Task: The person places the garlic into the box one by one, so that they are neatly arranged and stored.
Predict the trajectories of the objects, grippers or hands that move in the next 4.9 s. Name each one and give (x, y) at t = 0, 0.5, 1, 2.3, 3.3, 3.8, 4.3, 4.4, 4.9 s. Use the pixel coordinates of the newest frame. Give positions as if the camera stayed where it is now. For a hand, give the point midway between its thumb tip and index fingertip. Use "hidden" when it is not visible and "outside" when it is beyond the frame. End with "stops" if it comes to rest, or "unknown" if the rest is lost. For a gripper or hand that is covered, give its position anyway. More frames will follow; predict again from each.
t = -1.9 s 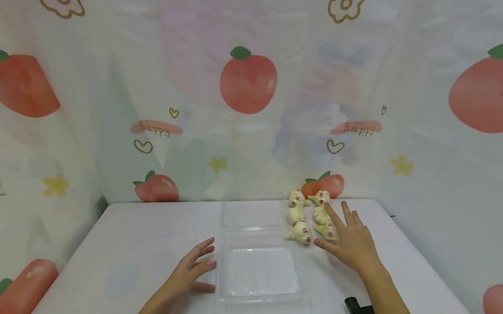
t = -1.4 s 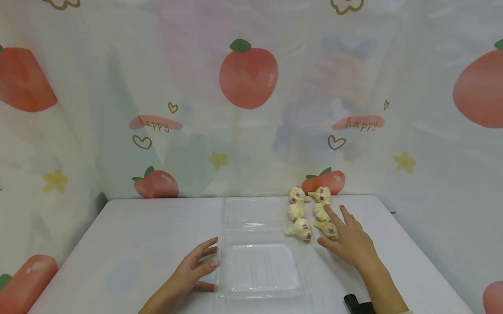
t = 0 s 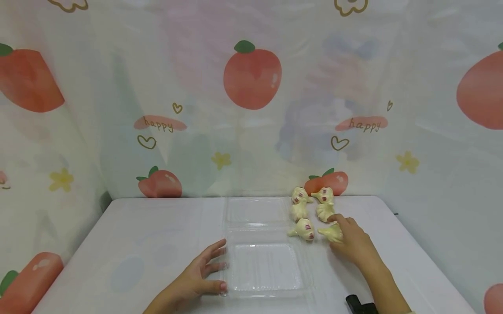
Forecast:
white garlic bulb: (333, 233) (332, 231) (328, 230) (311, 233) (286, 246) (278, 254) (267, 262) (263, 264) (251, 272)
right hand: (339, 232) (336, 231) (330, 229) (312, 232) (290, 246) (280, 255) (269, 262) (266, 264) (254, 271)

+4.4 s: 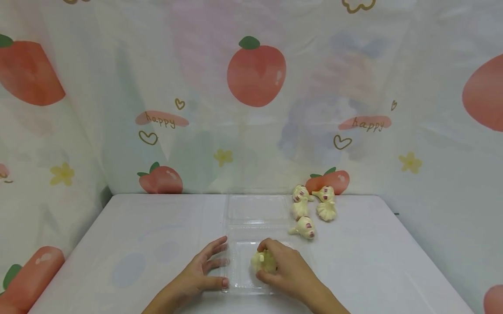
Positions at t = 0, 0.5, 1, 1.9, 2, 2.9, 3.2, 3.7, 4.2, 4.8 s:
white garlic bulb: (264, 263) (252, 270) (242, 275) stops
white garlic bulb: (305, 228) (305, 228) (305, 228) (305, 228) (305, 228) (305, 228) (305, 228) (305, 228) (306, 229) (316, 230)
right hand: (268, 262) (255, 269) (250, 270) (277, 243) (281, 239) (308, 222) (311, 222) (314, 222) (315, 226) (323, 230)

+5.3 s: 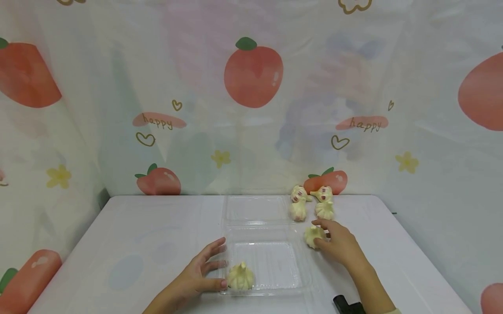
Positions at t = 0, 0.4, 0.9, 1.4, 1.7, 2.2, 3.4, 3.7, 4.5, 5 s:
white garlic bulb: (315, 236) (316, 237) (317, 236) (316, 232) (314, 228) (310, 228) (288, 240) (281, 245) (270, 259) (264, 272)
right hand: (322, 231) (321, 233) (321, 232) (321, 227) (320, 226) (316, 226) (294, 240) (288, 246) (276, 259) (270, 268)

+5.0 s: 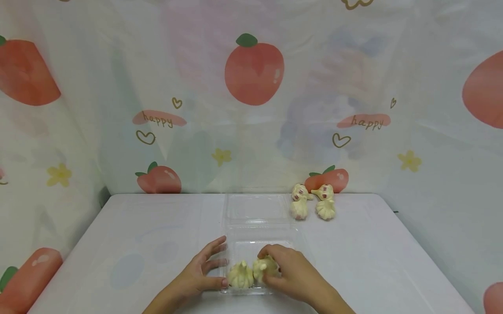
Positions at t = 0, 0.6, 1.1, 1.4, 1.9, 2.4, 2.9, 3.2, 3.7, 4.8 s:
right hand: (271, 267) (269, 270) (269, 268) (271, 264) (281, 254) (294, 241) (306, 231) (309, 228) (320, 220) (334, 204)

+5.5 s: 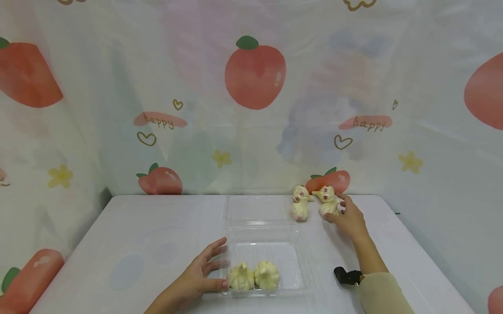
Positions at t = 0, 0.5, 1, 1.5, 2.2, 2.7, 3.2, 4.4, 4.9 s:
white garlic bulb: (329, 209) (329, 210) (323, 211) (321, 210) (313, 206) (303, 207) (292, 210) (272, 221) (259, 229)
right hand: (339, 204) (337, 208) (330, 210) (328, 208) (321, 203) (310, 206) (298, 209) (279, 222) (265, 229)

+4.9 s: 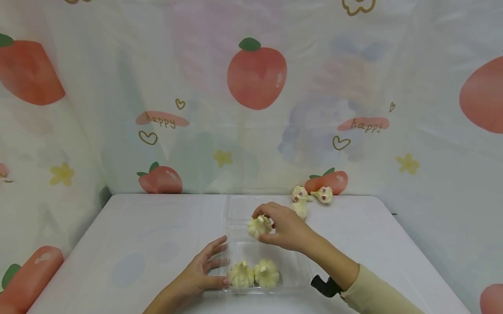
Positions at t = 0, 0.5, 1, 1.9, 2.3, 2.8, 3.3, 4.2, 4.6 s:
white garlic bulb: (259, 227) (251, 232) (246, 246) (242, 250) stops
right hand: (265, 227) (257, 234) (252, 247) (249, 250) (253, 240) (272, 224) (288, 213) (316, 203) (314, 207)

